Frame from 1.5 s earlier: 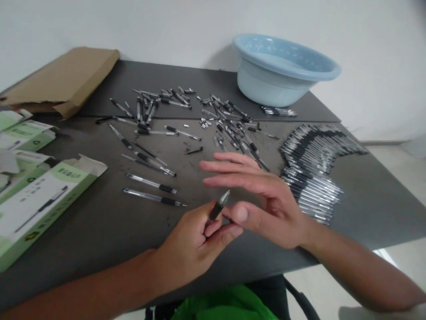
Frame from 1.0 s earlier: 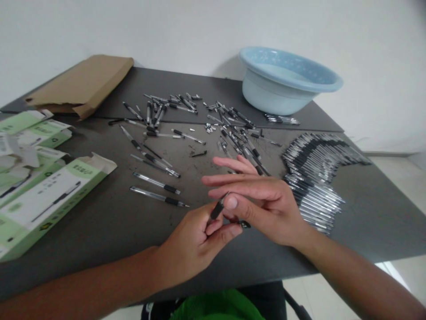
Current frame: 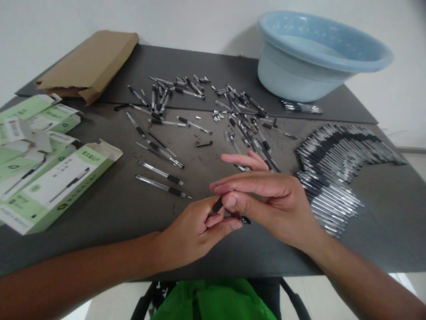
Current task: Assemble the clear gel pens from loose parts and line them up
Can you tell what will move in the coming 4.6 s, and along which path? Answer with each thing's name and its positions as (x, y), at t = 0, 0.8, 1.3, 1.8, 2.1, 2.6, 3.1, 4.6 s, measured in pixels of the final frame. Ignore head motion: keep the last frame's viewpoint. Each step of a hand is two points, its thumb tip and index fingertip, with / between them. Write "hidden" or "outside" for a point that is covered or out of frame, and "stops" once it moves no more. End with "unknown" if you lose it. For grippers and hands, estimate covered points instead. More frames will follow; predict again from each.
clear gel pen with black grip: (218, 205) (219, 197) (210, 188) (193, 168) (191, 169) (214, 198) (219, 202) (228, 197)
clear pen cap with black clip: (244, 220) (242, 213) (239, 204) (231, 188) (230, 188) (239, 170) (243, 176) (238, 187)
left hand: (239, 224)/(235, 219) (237, 216)/(216, 221) (235, 206)/(210, 215) (227, 190)/(193, 198) (228, 191)/(193, 198) (215, 199)/(205, 224) (218, 206)/(207, 239) (227, 206)/(218, 224)
right hand: (222, 204)/(210, 197) (227, 187)/(219, 187) (233, 189)/(228, 167) (234, 209)/(223, 182) (239, 195)/(230, 182) (246, 173)/(246, 157) (252, 180)/(252, 164) (246, 187)/(241, 179)

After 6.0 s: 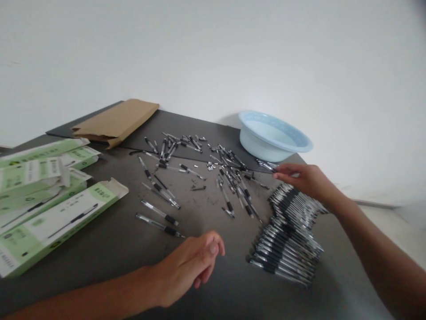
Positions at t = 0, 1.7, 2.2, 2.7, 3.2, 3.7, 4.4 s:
right hand: (277, 177)/(275, 173) (274, 169)/(273, 169) (294, 170)/(295, 165) (347, 186)/(346, 173) (247, 221)/(238, 216) (205, 184)/(202, 183) (201, 170)/(201, 171)

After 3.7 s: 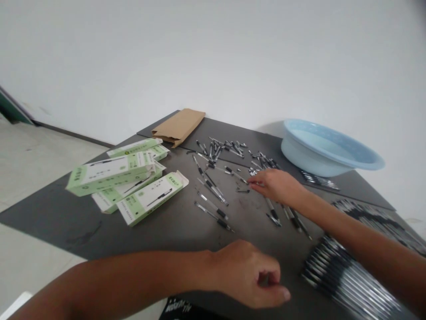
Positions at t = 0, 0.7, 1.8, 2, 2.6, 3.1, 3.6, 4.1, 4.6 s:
clear pen barrel with black grip: hidden hidden (294, 235) (284, 226) (293, 229) (291, 228) (281, 216) (284, 228) (289, 243)
black ink refill: (213, 184) (213, 184) (213, 184) (213, 184) (213, 184) (216, 184) (273, 185) (345, 203) (406, 222)
left hand: (289, 306)/(272, 290) (281, 279)/(268, 276) (288, 264)/(287, 255) (281, 256)/(284, 250) (275, 254)/(280, 247) (274, 252)/(277, 246) (269, 241)/(273, 237) (274, 250)/(278, 247) (274, 255)/(279, 255)
right hand: (251, 185)/(247, 184) (247, 172)/(246, 173) (295, 228)/(273, 202) (246, 181)/(242, 178) (213, 182)/(216, 182) (211, 180)/(215, 178) (269, 189)/(262, 169) (337, 205)/(326, 199) (376, 226)/(378, 222)

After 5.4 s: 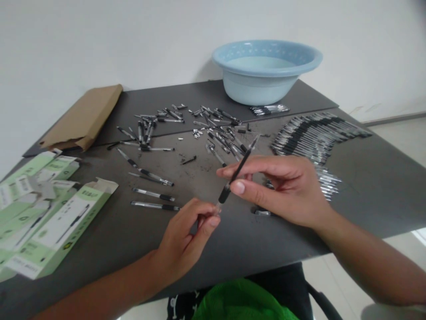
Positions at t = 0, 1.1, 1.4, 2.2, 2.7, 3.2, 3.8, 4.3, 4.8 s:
clear pen barrel with black grip: (224, 196) (230, 209) (224, 203) (223, 196) (225, 194) (230, 196) (234, 199) (237, 200) (233, 201)
silver pen tip cone: hidden hidden hidden hidden (239, 165) (245, 172) (253, 177) (254, 182) (240, 191)
left hand: (211, 219)/(217, 218) (216, 230)/(222, 221) (211, 225)/(219, 216) (208, 219)/(215, 212) (212, 218)/(216, 216) (213, 217)/(218, 215) (215, 218)/(221, 216) (216, 218)/(223, 214) (219, 221)/(223, 217)
right hand: (233, 191)/(227, 180) (228, 160)/(229, 154) (184, 148)/(184, 147) (175, 138)/(180, 140) (239, 171)/(238, 158) (250, 184)/(237, 167) (259, 189)/(250, 175) (261, 194)/(255, 184) (238, 202)/(244, 192)

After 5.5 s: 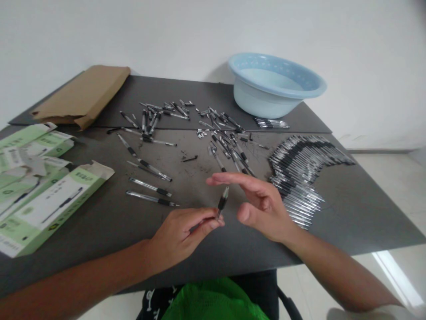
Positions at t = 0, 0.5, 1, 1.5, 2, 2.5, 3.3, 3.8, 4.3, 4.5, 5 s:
clear pen barrel with black grip: (222, 204) (222, 204) (223, 212) (220, 200) (220, 201) (221, 198) (221, 199) (221, 201) (225, 203) (224, 200) (216, 193)
silver pen tip cone: (226, 191) (228, 193) (226, 190) (224, 186) (223, 187) (225, 184) (225, 185) (226, 189) (231, 190) (229, 186) (218, 177)
left hand: (216, 220)/(223, 223) (216, 221)/(222, 227) (218, 223)/(224, 229) (216, 222)/(223, 227) (217, 223)/(222, 228) (216, 221)/(223, 223) (216, 220)/(222, 225) (218, 222)/(224, 220) (220, 230)/(223, 224) (221, 228)/(222, 221) (216, 221)/(219, 218)
right hand: (228, 222)/(216, 184) (226, 225)/(212, 181) (219, 211)/(223, 194) (221, 198)/(213, 188) (223, 195)/(211, 188) (224, 190)/(216, 184) (225, 194)/(217, 186) (246, 156)/(243, 154) (249, 154)/(250, 148) (247, 156)/(247, 150) (234, 165)/(232, 160)

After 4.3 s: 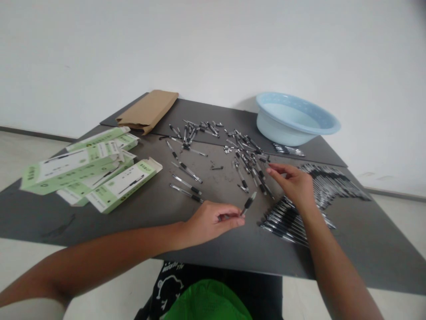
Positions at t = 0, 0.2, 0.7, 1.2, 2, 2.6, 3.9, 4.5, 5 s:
clear pen barrel with black grip: (248, 204) (247, 202) (241, 195) (245, 202) (246, 206) (244, 203) (226, 181) stops
silver pen tip cone: (254, 195) (252, 192) (244, 184) (250, 192) (254, 197) (249, 193) (232, 171) stops
left hand: (243, 224)/(244, 222) (243, 222)/(243, 219) (240, 216)/(241, 216) (241, 224)/(241, 221) (238, 225)/(239, 224) (236, 222)/(239, 222) (238, 202)/(218, 204) (235, 203)/(218, 206) (233, 202)/(216, 206)
right hand: (269, 170)/(269, 166) (267, 172)/(266, 167) (255, 177)/(253, 173) (252, 177)/(250, 171) (232, 168)/(234, 162) (227, 165)/(227, 162) (251, 187)/(242, 175) (238, 162)/(240, 160) (238, 162)/(240, 160)

